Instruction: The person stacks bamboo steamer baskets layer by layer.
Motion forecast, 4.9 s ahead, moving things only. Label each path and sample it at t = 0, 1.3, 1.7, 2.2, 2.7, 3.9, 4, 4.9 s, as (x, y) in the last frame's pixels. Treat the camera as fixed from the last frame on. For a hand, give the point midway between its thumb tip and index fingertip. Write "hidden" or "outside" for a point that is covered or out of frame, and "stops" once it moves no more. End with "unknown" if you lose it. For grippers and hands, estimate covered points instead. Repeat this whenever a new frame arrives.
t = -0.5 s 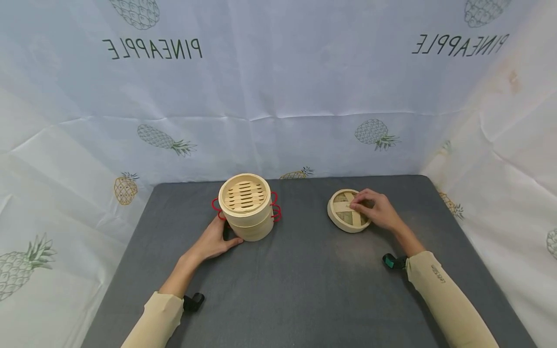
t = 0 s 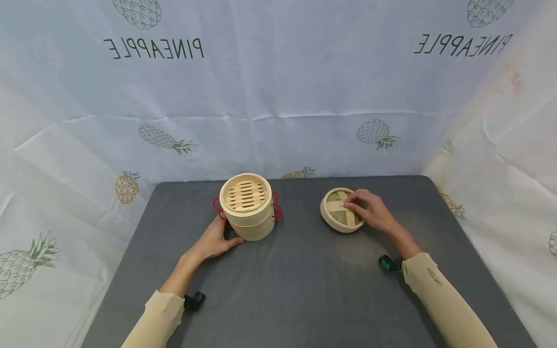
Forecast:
round woven bamboo steamer lid: (342, 210) (314, 201) (309, 197) (301, 195) (295, 192) (276, 187) (274, 187) (260, 186)
right hand: (348, 207) (319, 197) (316, 193) (308, 190) (300, 186) (281, 181) (279, 180) (263, 181)

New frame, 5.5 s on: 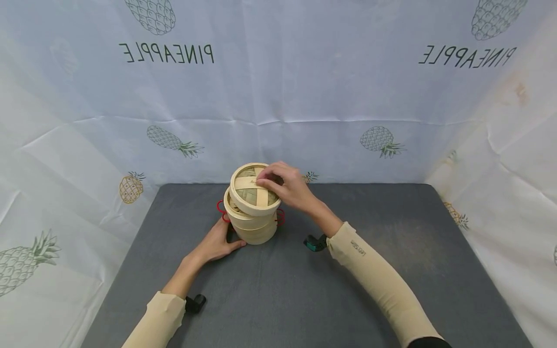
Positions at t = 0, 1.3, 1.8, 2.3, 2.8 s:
right hand: (257, 183) (244, 187) stops

